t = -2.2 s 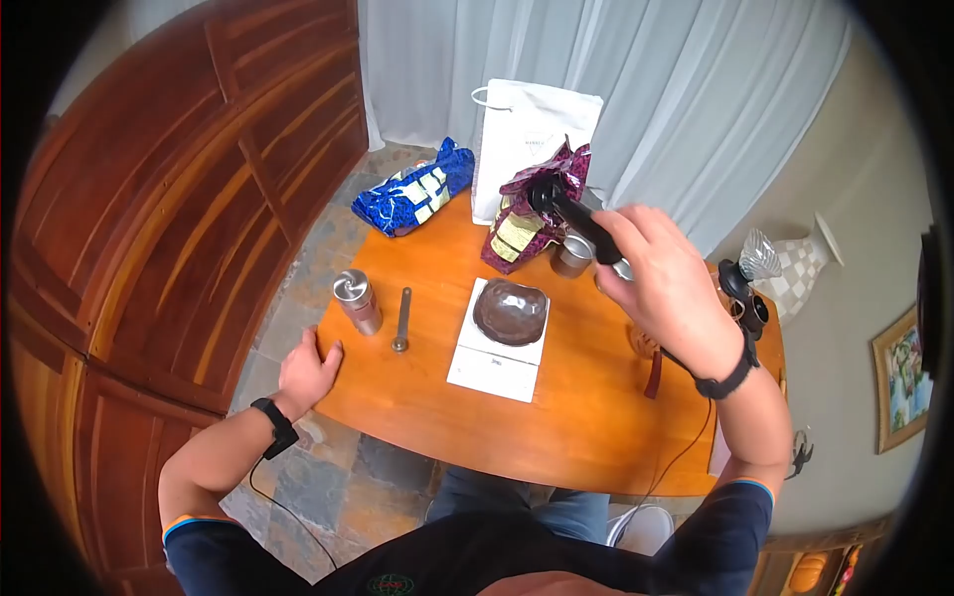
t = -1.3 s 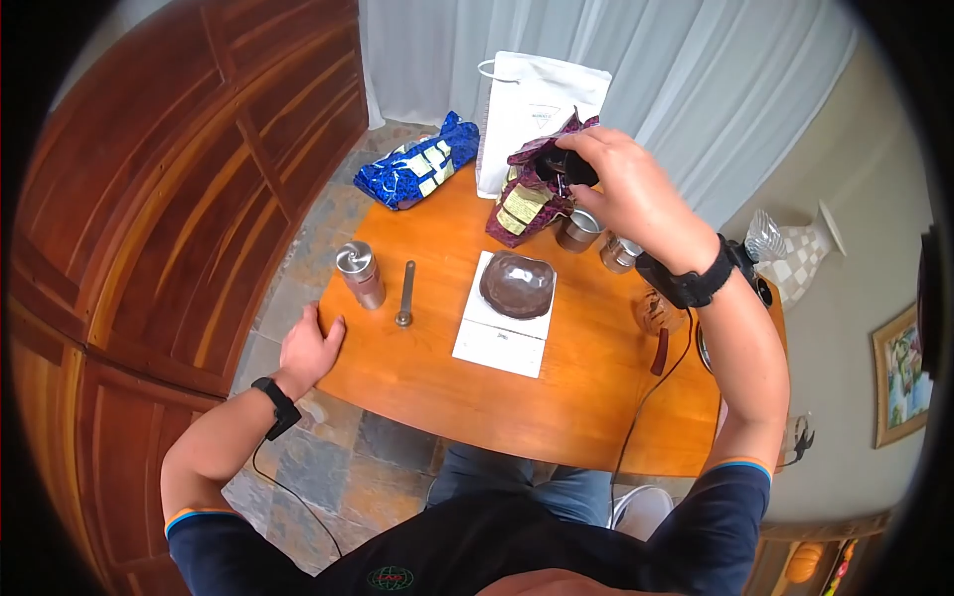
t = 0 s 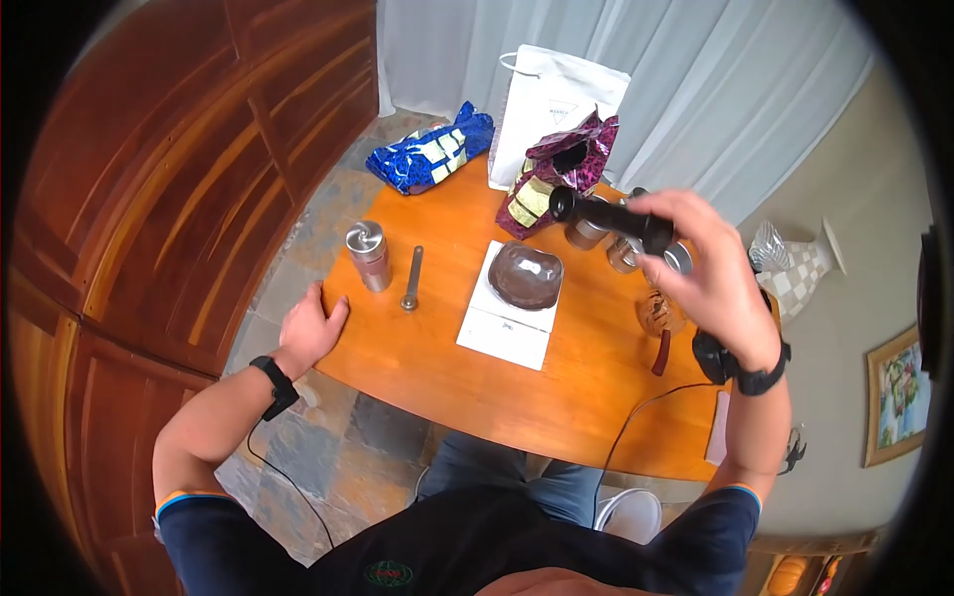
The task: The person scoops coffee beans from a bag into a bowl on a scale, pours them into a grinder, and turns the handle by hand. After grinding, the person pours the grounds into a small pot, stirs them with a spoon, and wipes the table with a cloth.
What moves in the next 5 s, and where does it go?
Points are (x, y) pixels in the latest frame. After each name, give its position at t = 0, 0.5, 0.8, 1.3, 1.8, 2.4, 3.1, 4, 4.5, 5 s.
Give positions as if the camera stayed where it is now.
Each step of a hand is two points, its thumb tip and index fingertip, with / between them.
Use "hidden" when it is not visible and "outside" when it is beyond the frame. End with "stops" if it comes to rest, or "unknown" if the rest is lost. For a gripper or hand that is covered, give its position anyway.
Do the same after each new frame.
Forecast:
black plastic coffee scoop: (611, 218) (560, 271) (594, 212) (580, 173) (574, 168) (612, 155) (572, 168) (606, 156) (611, 156) (596, 237)
right hand: (656, 260)/(644, 209) (605, 323)/(580, 296) (642, 272)/(620, 224) (609, 211)/(583, 158) (580, 183)/(567, 156) (618, 172)/(607, 129) (593, 187)/(578, 157) (614, 175)/(604, 134) (630, 175)/(627, 134) (641, 279)/(634, 235)

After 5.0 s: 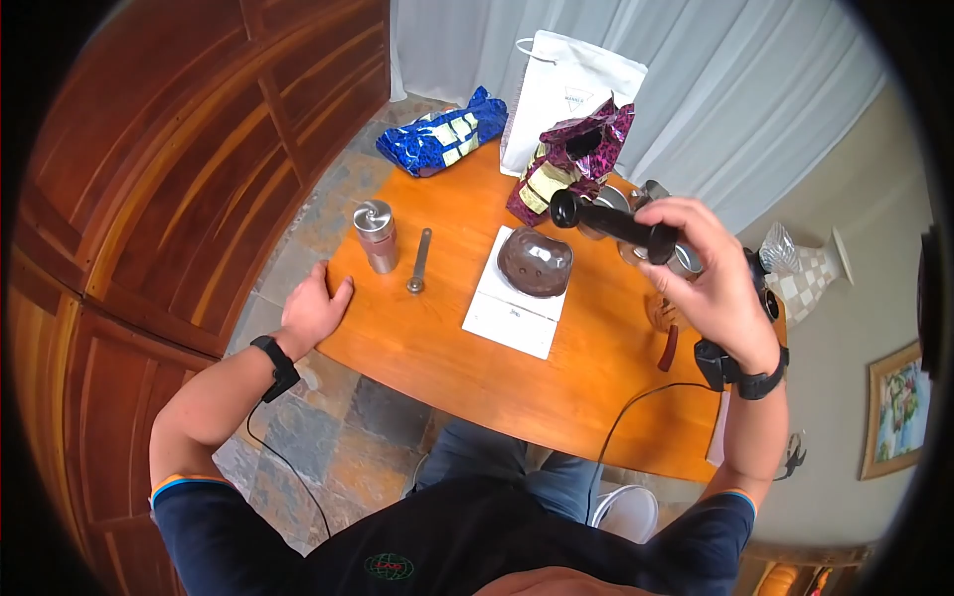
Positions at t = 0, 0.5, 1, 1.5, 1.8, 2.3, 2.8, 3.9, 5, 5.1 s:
black plastic coffee scoop: (611, 222) (579, 252) (605, 161) (569, 160) (601, 148) (629, 157) (576, 257) (602, 355) (601, 337) (601, 337)
steel hand grinder body: (379, 243) (379, 243) (379, 243) (379, 243) (379, 243) (379, 243) (379, 243) (379, 243) (356, 290) (363, 322)
round steel grinder lid: (371, 216) (371, 216) (371, 216) (371, 216) (371, 216) (371, 216) (371, 216) (371, 216) (334, 270) (343, 305)
right hand: (656, 268)/(650, 222) (622, 308)/(598, 280) (634, 202)/(621, 160) (592, 173)/(571, 148) (614, 166)/(601, 129) (650, 187)/(650, 143) (617, 305)/(595, 276) (590, 396)/(618, 389) (595, 420)/(599, 412) (593, 424)/(598, 414)

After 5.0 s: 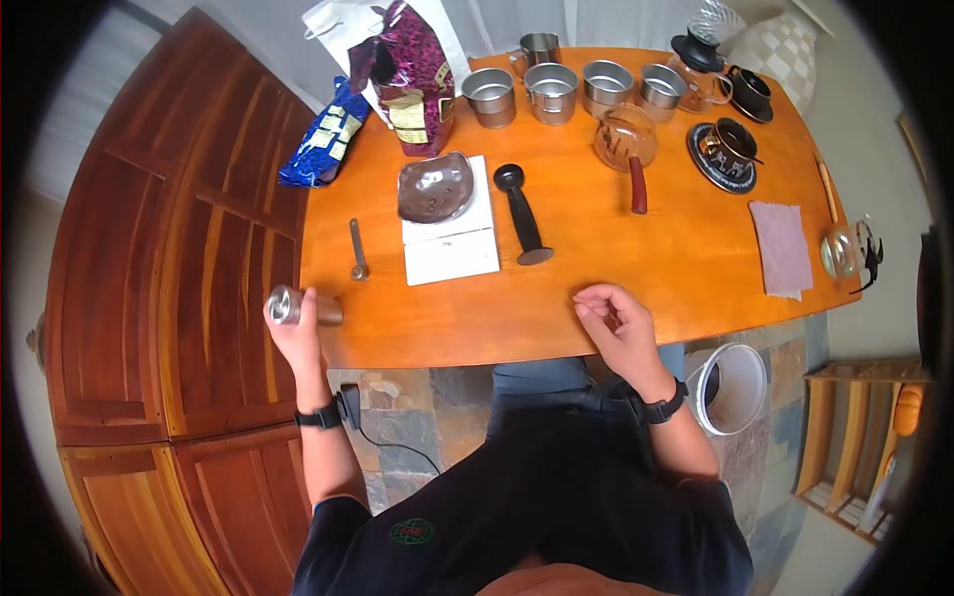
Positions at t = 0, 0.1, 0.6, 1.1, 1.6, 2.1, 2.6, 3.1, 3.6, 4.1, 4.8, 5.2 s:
brown ceramic bowl: (435, 188) (435, 188) (435, 188) (435, 188) (435, 188) (435, 188) (435, 188) (435, 188) (479, 206) (566, 250) (520, 259) (510, 290)
steel hand grinder body: (310, 308) (324, 330) (510, 337) (511, 331) (529, 323) (506, 314) (509, 320) (509, 320) (509, 320) (509, 320) (504, 306) (500, 308)
round steel grinder lid: (282, 305) (297, 328) (509, 322) (512, 319) (529, 312) (603, 272) (606, 286) (569, 293) stops
left hand: (313, 291)/(288, 287) (330, 311)/(299, 305) (542, 341)/(518, 300) (544, 334)/(520, 290) (556, 337)/(536, 287) (539, 332)/(522, 291) (457, 296)/(432, 232) (426, 235)/(427, 220) (439, 258)/(452, 246) (499, 309)/(526, 288) (545, 310)/(528, 263) (541, 316)/(531, 275)
right hand: (581, 310)/(583, 298) (577, 316)/(579, 302) (477, 352)/(487, 285) (483, 335)/(490, 306) (499, 336)/(500, 302) (569, 293)/(586, 247) (574, 288)/(594, 264) (554, 306)/(572, 265) (617, 284)/(611, 266) (588, 279)/(574, 268) (561, 292)/(561, 239) (541, 307)/(544, 255)

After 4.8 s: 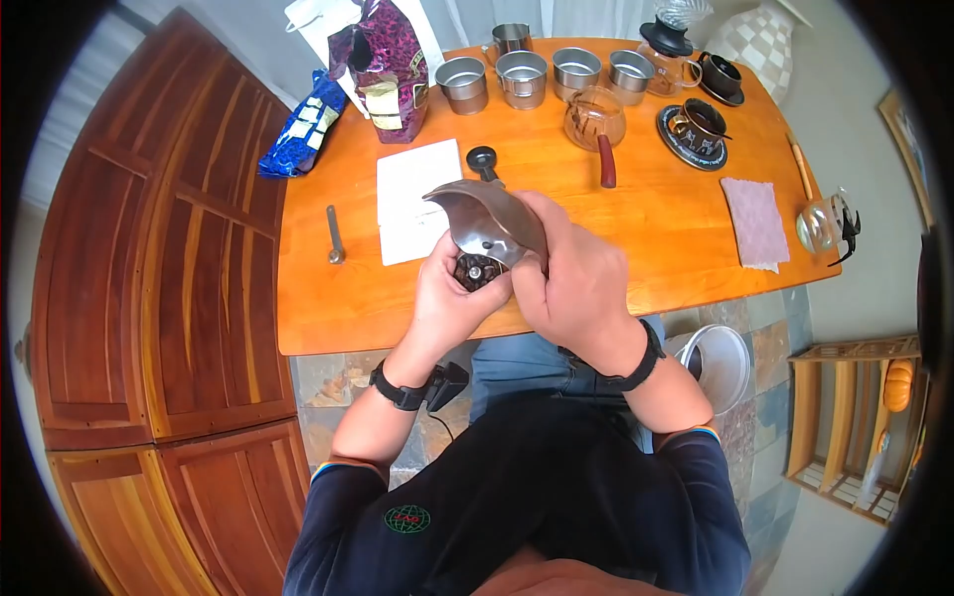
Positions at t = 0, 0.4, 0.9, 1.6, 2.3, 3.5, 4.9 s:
brown ceramic bowl: (489, 221) (479, 248) (499, 153) (411, 167) stops
steel hand grinder body: (475, 273) (472, 275) (474, 276) (440, 287) (444, 285) (491, 281) (511, 285)
round steel grinder lid: (546, 267) (546, 267) (546, 267) (546, 267) hidden (551, 273) (510, 276)
left hand: (516, 274)/(498, 229) (513, 281)/(502, 241) (503, 287)/(497, 264) (470, 292)/(462, 271) (472, 288)/(463, 266) (520, 293)/(502, 262) (546, 308)/(493, 224)
right hand: (529, 250)/(527, 197) (511, 265)/(510, 210) (540, 159)/(538, 121) (424, 160)/(430, 174) (426, 192)/(432, 191) (536, 290)/(552, 250) (490, 310)/(473, 280)

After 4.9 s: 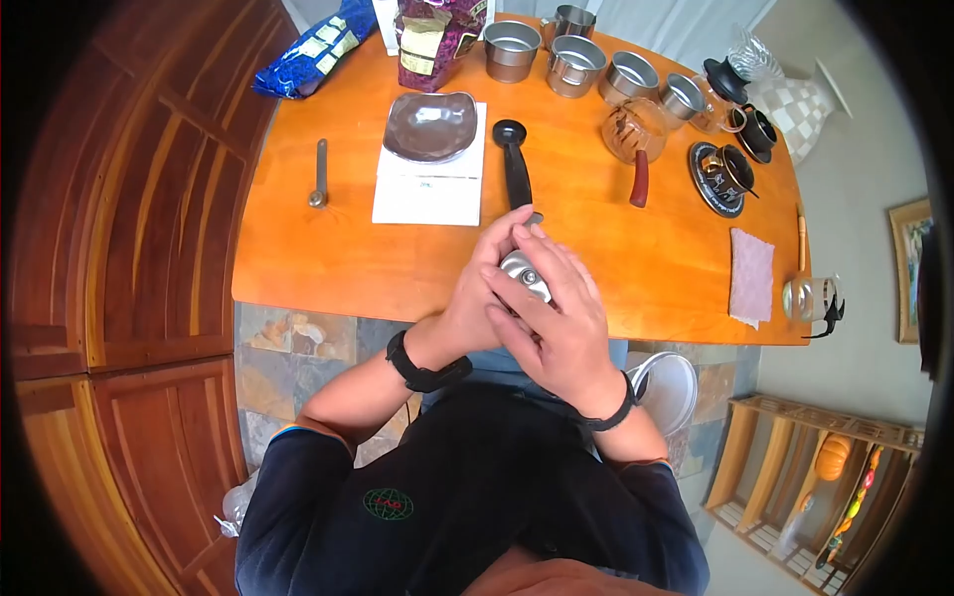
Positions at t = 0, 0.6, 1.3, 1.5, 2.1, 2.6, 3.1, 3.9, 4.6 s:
steel hand grinder body: (522, 283) (523, 297) (531, 306) (535, 311) (530, 313) (534, 314) (530, 309) stops
round steel grinder lid: (526, 276) (526, 285) (531, 293) (533, 295) (532, 300) (535, 301) (534, 298) stops
metal grinder crank handle: (320, 171) (320, 171) (320, 171) (320, 171) (320, 171) (320, 171) (320, 171) (322, 164) (350, 258)
left hand: (556, 319)/(525, 214) (552, 314)/(528, 246) (561, 329)/(539, 267) (546, 328)/(538, 277) (521, 301)/(543, 283) (531, 312)/(546, 279) (551, 319)/(549, 279) (336, 214)/(330, 186) (389, 290)/(389, 270)
right hand: (500, 310)/(494, 275) (504, 310)/(506, 289) (511, 340)/(559, 292) (568, 319)/(551, 246) (559, 305)/(524, 252) (559, 305)/(527, 254) (559, 301)/(531, 253) (595, 267)/(568, 256) (586, 345)/(571, 348)

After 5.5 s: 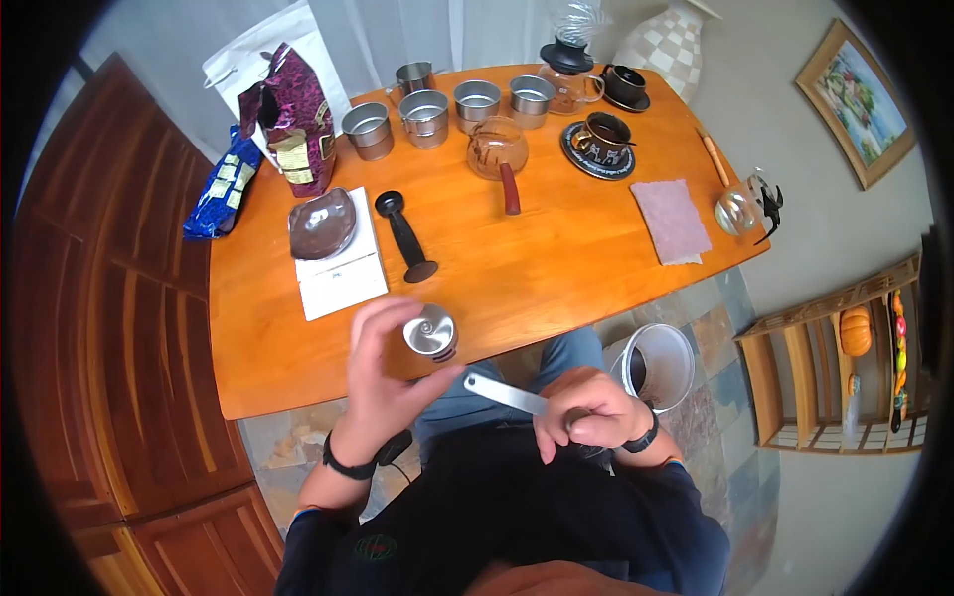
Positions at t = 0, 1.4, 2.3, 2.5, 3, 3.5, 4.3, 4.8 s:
steel hand grinder body: (435, 340) (453, 326) (459, 320) (460, 318) (459, 316) (452, 307) (453, 319) (456, 311)
round steel grinder lid: (428, 329) (447, 321) (453, 316) (454, 315) (454, 312) stops
metal grinder crank handle: (514, 396) (482, 344) (482, 347) (478, 352) (451, 359) (462, 327) (475, 285) (497, 312)
left hand: (454, 358)/(419, 310) (483, 336)/(464, 294) (482, 335)/(468, 300) (487, 331)/(466, 298) (483, 326)/(466, 299) (475, 325)/(471, 305) (474, 314)/(456, 292) (484, 316)/(469, 288)
right hand: (560, 431)/(559, 445) (515, 389)/(510, 376) (523, 390)/(549, 368) (508, 387)/(545, 375) (477, 416)/(514, 400) (387, 419)/(417, 385) (496, 245)/(541, 241) (532, 319)/(577, 313)

